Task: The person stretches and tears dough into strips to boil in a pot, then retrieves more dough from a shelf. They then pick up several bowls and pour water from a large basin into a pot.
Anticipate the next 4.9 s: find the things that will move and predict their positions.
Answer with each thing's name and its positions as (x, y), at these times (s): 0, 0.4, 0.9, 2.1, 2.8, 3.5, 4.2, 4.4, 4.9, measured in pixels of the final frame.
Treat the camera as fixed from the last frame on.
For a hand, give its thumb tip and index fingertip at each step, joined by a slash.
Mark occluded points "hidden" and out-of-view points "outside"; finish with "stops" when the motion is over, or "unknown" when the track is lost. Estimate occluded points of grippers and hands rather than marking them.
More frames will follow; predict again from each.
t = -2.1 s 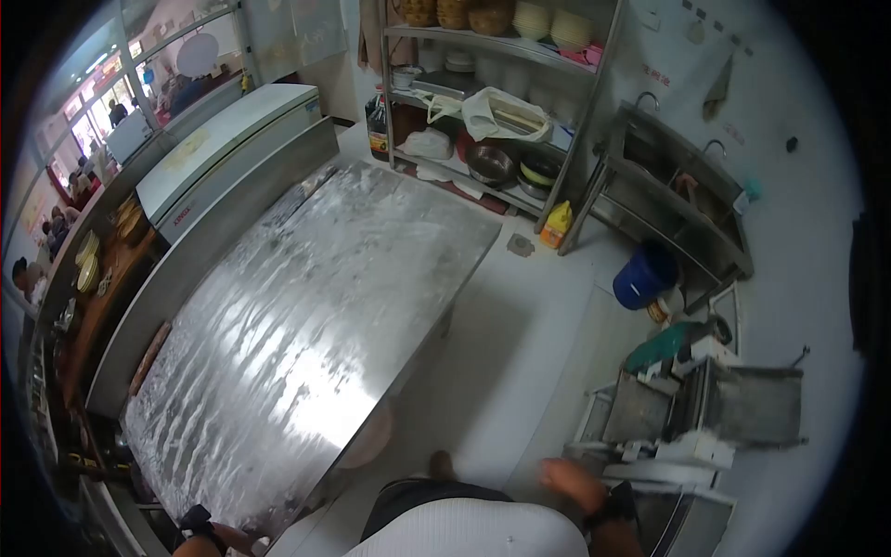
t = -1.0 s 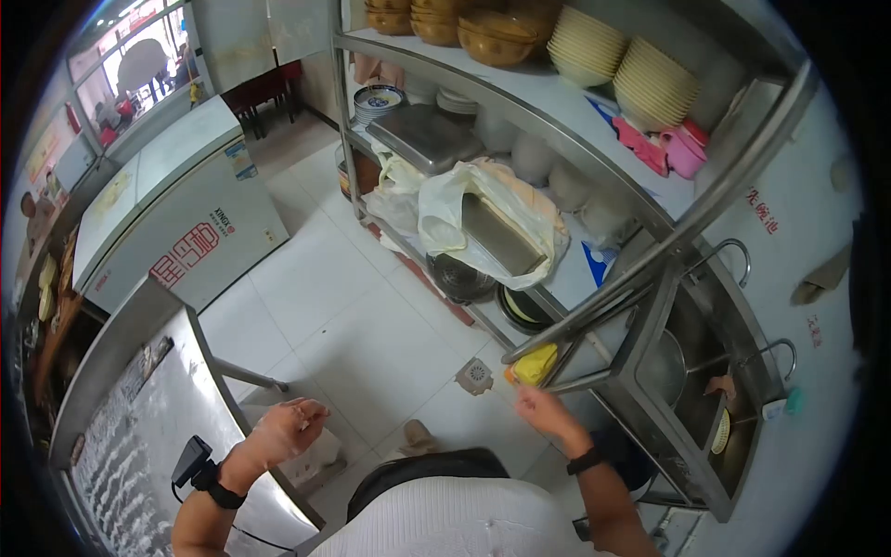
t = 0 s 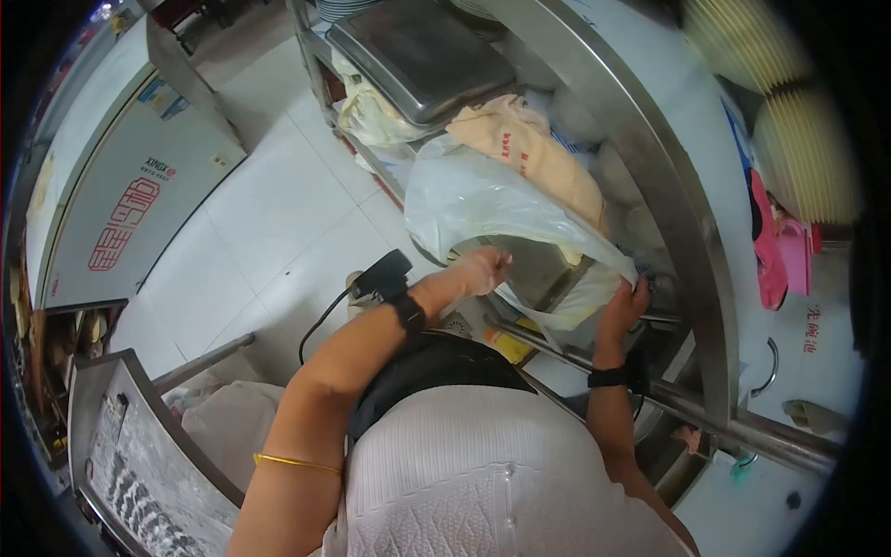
white plastic bag: (508, 223) (512, 196) (500, 170) (508, 198) (504, 195) (490, 195) (489, 194) (489, 194) (491, 222)
bundle of dough strips: hidden hidden hidden hidden (585, 267) (576, 260) (529, 267) (502, 264) (483, 313)
left hand: (505, 273)/(505, 264) (553, 214)/(548, 189) (570, 185)/(565, 149) (571, 227)/(564, 227) (574, 229)/(572, 228) (559, 220)/(568, 224) (531, 211)/(532, 218) (515, 216)/(513, 216) (467, 286)/(463, 279)
right hand: (628, 273)/(626, 270) (595, 272)/(623, 245) (559, 226)/(580, 200) (606, 227)/(614, 213) (608, 239)/(602, 232) (610, 243)/(603, 234) (520, 302)/(517, 299) (526, 213)/(503, 204) (555, 220)/(529, 206)

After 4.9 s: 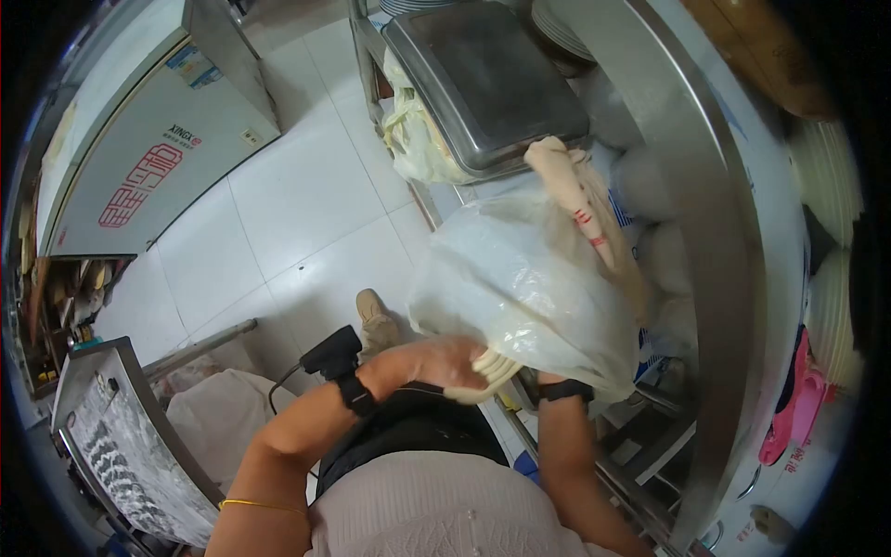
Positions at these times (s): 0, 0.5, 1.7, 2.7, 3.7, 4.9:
white plastic bag: (522, 292) (509, 278) (509, 278) (539, 295) (520, 280) (543, 309)
bundle of dough strips: (490, 370) (456, 384) (111, 468) stops
left hand: (482, 383)/(480, 369) (379, 476)/(386, 456) (206, 526)/(208, 509) (567, 347)/(572, 336) (589, 345)/(592, 336) (521, 351)/(525, 339)
right hand: (589, 317)/(566, 294) (532, 359)/(508, 346) (342, 466)/(343, 453) (598, 378)/(595, 383) (594, 375)/(595, 360) (629, 370)/(646, 358)

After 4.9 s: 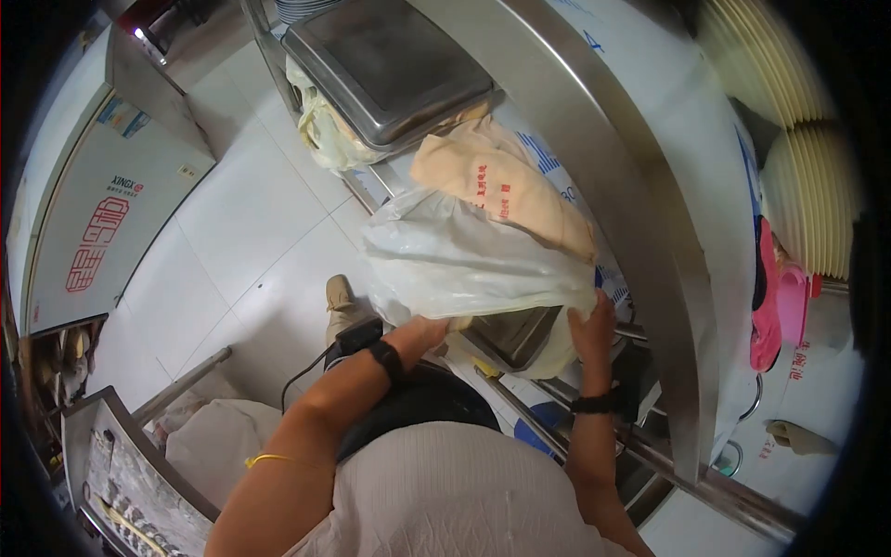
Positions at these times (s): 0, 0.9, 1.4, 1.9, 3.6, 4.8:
single dough strip: (458, 323) (484, 316) (406, 345) hidden hidden (145, 503)
left hand: (462, 314)/(464, 302) (464, 322)/(464, 312) (432, 304)/(432, 294) (462, 300)/(462, 291) unknown
right hand: (582, 311)/(597, 294) (494, 301)/(491, 296) (561, 291)/(543, 279) (523, 283)/(520, 278) unknown

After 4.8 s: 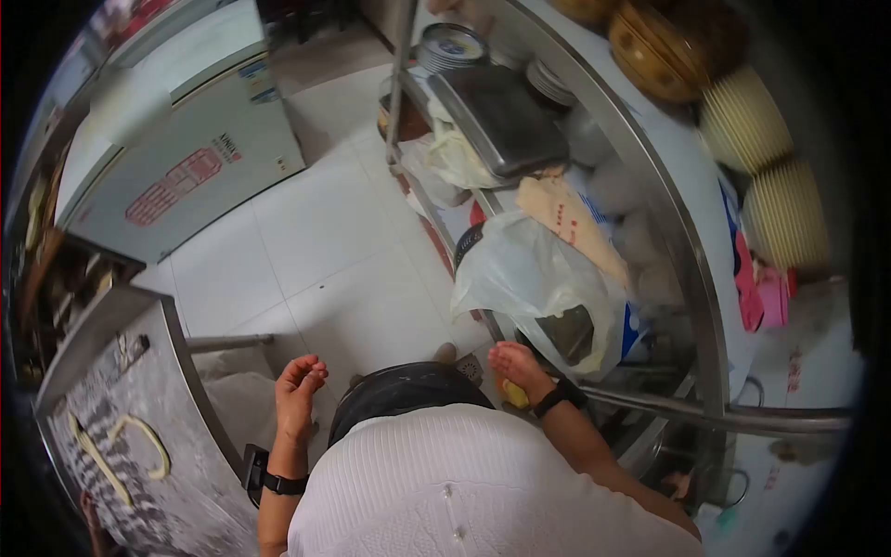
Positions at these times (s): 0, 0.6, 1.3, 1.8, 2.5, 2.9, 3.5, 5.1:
white plastic bag: (536, 278) (536, 278) (552, 258) (563, 271) (575, 336) stops
pink and black cloth: (746, 283) (746, 283) (746, 283) (746, 283) (746, 283) (746, 283) (746, 283) (575, 312)
left hand: (318, 371)/(318, 360) (387, 335)/(388, 326) (391, 341)/(392, 331) (436, 309)/(438, 300) (447, 210)/(450, 205) (376, 153)/(380, 150) (361, 127)/(365, 125) (560, 307)/(575, 316)
right hand: (498, 351)/(494, 349) (542, 280)/(530, 287) (620, 264)/(619, 263) (566, 311)/(565, 309) (510, 190)/(510, 188) (512, 199)/(521, 193) (510, 187)/(512, 185) (623, 299)/(624, 302)

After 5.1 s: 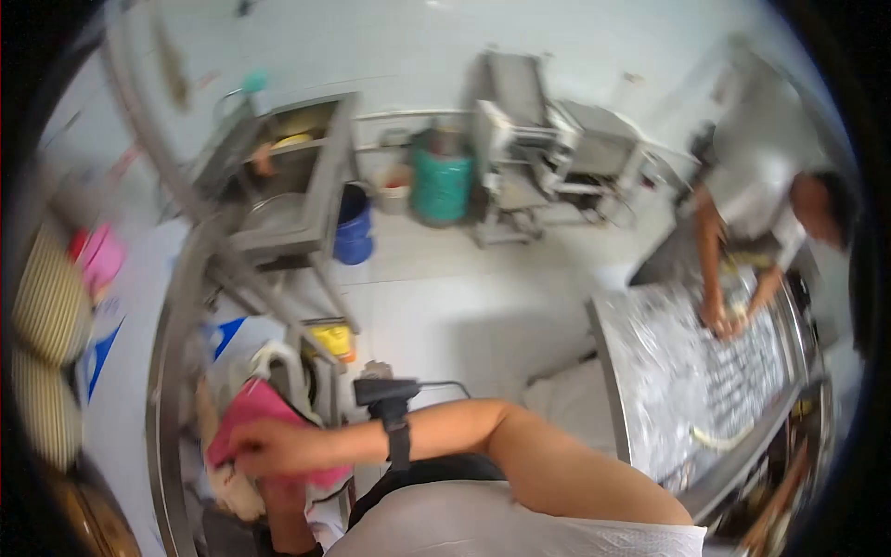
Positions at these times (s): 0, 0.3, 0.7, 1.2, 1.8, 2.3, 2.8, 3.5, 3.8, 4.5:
pink and black cloth: (271, 434) (303, 441) (378, 423) (397, 396) (467, 350) (358, 484) (312, 512) hidden hidden hidden
left hand: (287, 457)/(276, 441) (341, 433)/(337, 407) (381, 436)/(369, 416) (476, 423)/(460, 387) (491, 414)/(488, 408) (399, 518)/(397, 509) outside unknown
right hand: (239, 456)/(236, 448) (312, 426)/(309, 446) (378, 447)/(364, 453) (416, 410)/(401, 392) (496, 331)/(456, 340) (353, 514)/(357, 507) outside unknown

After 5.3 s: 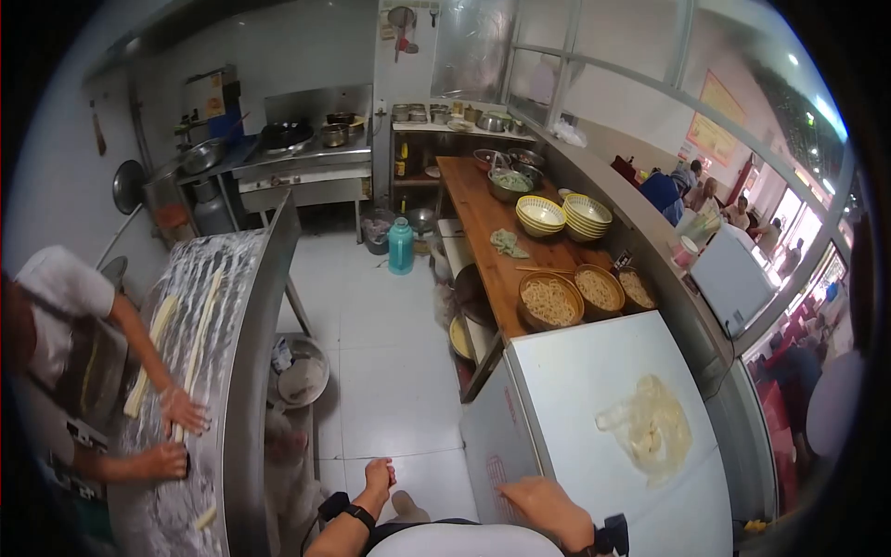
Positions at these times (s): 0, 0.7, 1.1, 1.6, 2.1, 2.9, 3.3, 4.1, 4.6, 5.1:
yellow-rimmed patterned bowl: (540, 212) (540, 212) (540, 212) (545, 220) (502, 171) (435, 173) (405, 153) (302, 158) (250, 181) (201, 187)
yellow-rimmed patterned bowl: (588, 209) (588, 209) (588, 209) (588, 209) (588, 209) (591, 213) (545, 172) (346, 144) (272, 148) (255, 153)
left hand: (385, 462)/(391, 462) (353, 283)/(356, 284) (373, 222)/(375, 224) (417, 208)/(418, 211) (481, 155)/(489, 166) (418, 157)/(426, 161) (388, 146)/(394, 147) (303, 153)/(301, 155) (256, 175)/(251, 179) (204, 183)/(201, 187)
right hand: (513, 496)/(507, 488) (534, 211)/(533, 213) (571, 210)/(582, 213) (561, 232)/(567, 236) (522, 170)/(525, 172) (602, 211)/(601, 212) (543, 175)/(543, 175) (360, 134)/(358, 135) (285, 139)/(283, 140) (259, 152)/(258, 151)

